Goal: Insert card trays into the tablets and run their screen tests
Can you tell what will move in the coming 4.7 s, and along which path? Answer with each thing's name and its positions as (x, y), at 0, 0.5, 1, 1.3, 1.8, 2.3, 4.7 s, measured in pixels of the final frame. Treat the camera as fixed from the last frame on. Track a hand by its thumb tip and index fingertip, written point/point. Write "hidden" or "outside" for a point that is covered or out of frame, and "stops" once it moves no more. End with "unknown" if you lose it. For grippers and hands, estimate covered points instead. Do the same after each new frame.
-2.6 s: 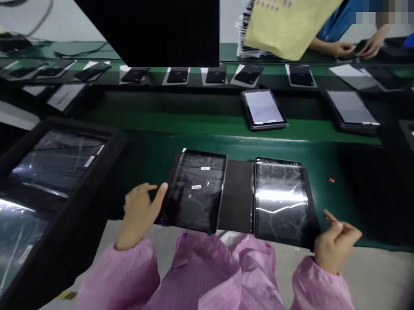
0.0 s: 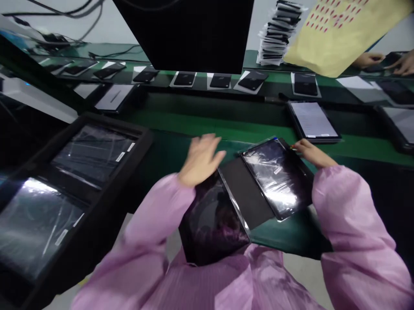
tablet with blue-tabbed screen film: (276, 177) (295, 202) stops
black tablet with clear film: (212, 219) (223, 183) stops
small card tray with orange card: hidden (336, 208) (314, 189) (316, 190) (299, 211) (311, 211) hidden
left hand: (225, 157)/(221, 142) (201, 163)/(190, 157) (242, 164)/(246, 160) (241, 164)/(246, 160) (204, 186)/(206, 174) (208, 186)/(209, 173) (222, 204)/(227, 192)
right hand: (291, 140)/(292, 146) (340, 206)/(338, 213) (324, 190)/(321, 194) (328, 191)/(325, 192) (304, 212)/(302, 214) (316, 215)/(313, 212) (329, 229)/(324, 222)

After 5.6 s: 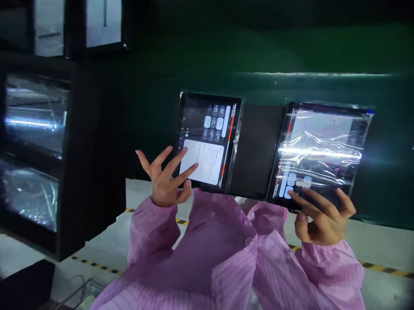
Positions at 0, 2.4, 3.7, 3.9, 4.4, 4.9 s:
black tablet with clear film: (207, 142) (195, 157) (158, 114) (146, 118) (142, 123) (145, 128)
small card tray with orange card: hidden hidden (176, 93) (162, 103) (161, 108) (159, 110)
left hand: (191, 178)/(196, 167) (172, 103)/(183, 96) (175, 96)/(170, 100) (158, 96)/(157, 100) (149, 95)/(148, 103) (147, 97)/(147, 104)
right hand: (300, 211)/(298, 213) (296, 103)/(304, 104) (172, 84)/(178, 89) (154, 94)/(162, 99) (155, 103)/(160, 108) (151, 107)/(160, 111)

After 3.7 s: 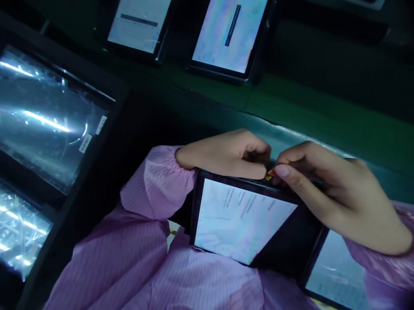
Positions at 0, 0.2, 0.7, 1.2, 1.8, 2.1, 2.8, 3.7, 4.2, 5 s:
tablet with blue-tabbed screen film: (340, 274) (340, 274) (340, 274) (340, 274) (340, 274) (340, 274) (340, 274) (340, 274) (262, 186) (241, 185)
black tablet with clear film: (243, 220) (239, 214) (241, 206) (236, 197) (222, 181) (212, 176) (212, 173) (142, 171) stops
small card tray with orange card: (270, 176) (236, 176) (223, 172) (215, 167) (131, 120) stops
small card tray with orange card: hidden hidden hidden hidden (366, 220) (366, 220) (366, 220) (366, 220) (366, 220) (330, 179)
thin metal ejector pin: hidden (222, 171) (216, 168) (209, 163) (213, 141) (209, 139) (208, 138) hidden hidden hidden
left hand: (262, 173)/(255, 179) (237, 162)/(231, 167) (221, 151)/(215, 162) (214, 147)/(208, 156) (216, 132)/(211, 138) (211, 129)/(207, 135) (210, 129)/(205, 133) (286, 149)/(285, 147) (303, 148)/(297, 152) (293, 170)/(295, 165)
right hand: (279, 171)/(280, 177) (241, 172)/(245, 177) (226, 170)/(229, 177) (214, 166)/(222, 172) (245, 180)/(246, 145) (246, 175)/(243, 144) (242, 176)/(239, 143) (308, 154)/(302, 155) (344, 156)/(331, 157) (318, 176)/(319, 178)

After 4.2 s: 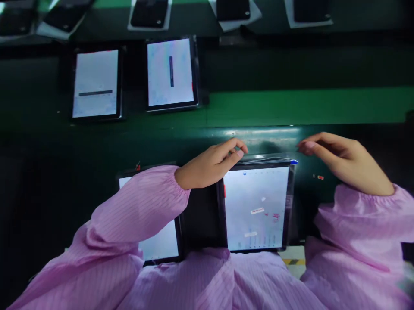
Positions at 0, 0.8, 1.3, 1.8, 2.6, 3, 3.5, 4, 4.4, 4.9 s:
tablet with blue-tabbed screen film: (256, 208) (234, 216) (209, 212) (190, 211) (161, 215) (146, 217) (125, 221) (109, 220) (110, 219) (42, 248)
small card tray with orange card: (320, 177) (307, 180) (235, 163) (201, 169) (158, 178) (142, 176) (119, 174) (99, 172) (103, 144) hidden
left hand: (242, 152)/(245, 158) (235, 180)/(237, 174) (223, 171)/(208, 171) (195, 173)/(174, 178) (169, 175)/(144, 177) (157, 170)/(134, 172) (141, 167)/(119, 168) (127, 165)/(105, 167) (123, 160)/(111, 161) (24, 288)/outside
right hand: (302, 148)/(297, 153) (305, 179)/(310, 181) (250, 165)/(238, 160) unknown

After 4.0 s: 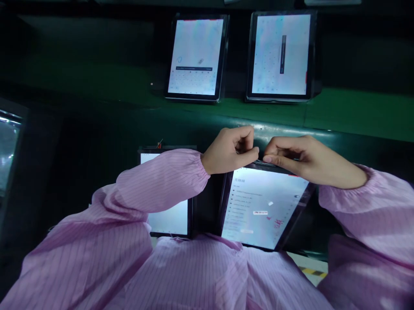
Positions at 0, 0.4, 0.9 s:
tablet with blue-tabbed screen film: (264, 207) (250, 205) (197, 219)
small card tray with orange card: (263, 159) (266, 130) hidden
left hand: (259, 154)/(242, 152) (250, 147)/(237, 146) (144, 245)/(114, 197)
right hand: (263, 164)/(273, 166) (278, 133)/(284, 134) unknown

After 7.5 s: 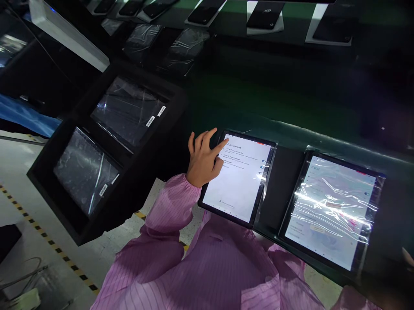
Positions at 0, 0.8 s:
left hand: (215, 156)/(228, 140) (251, 171)/(265, 160)

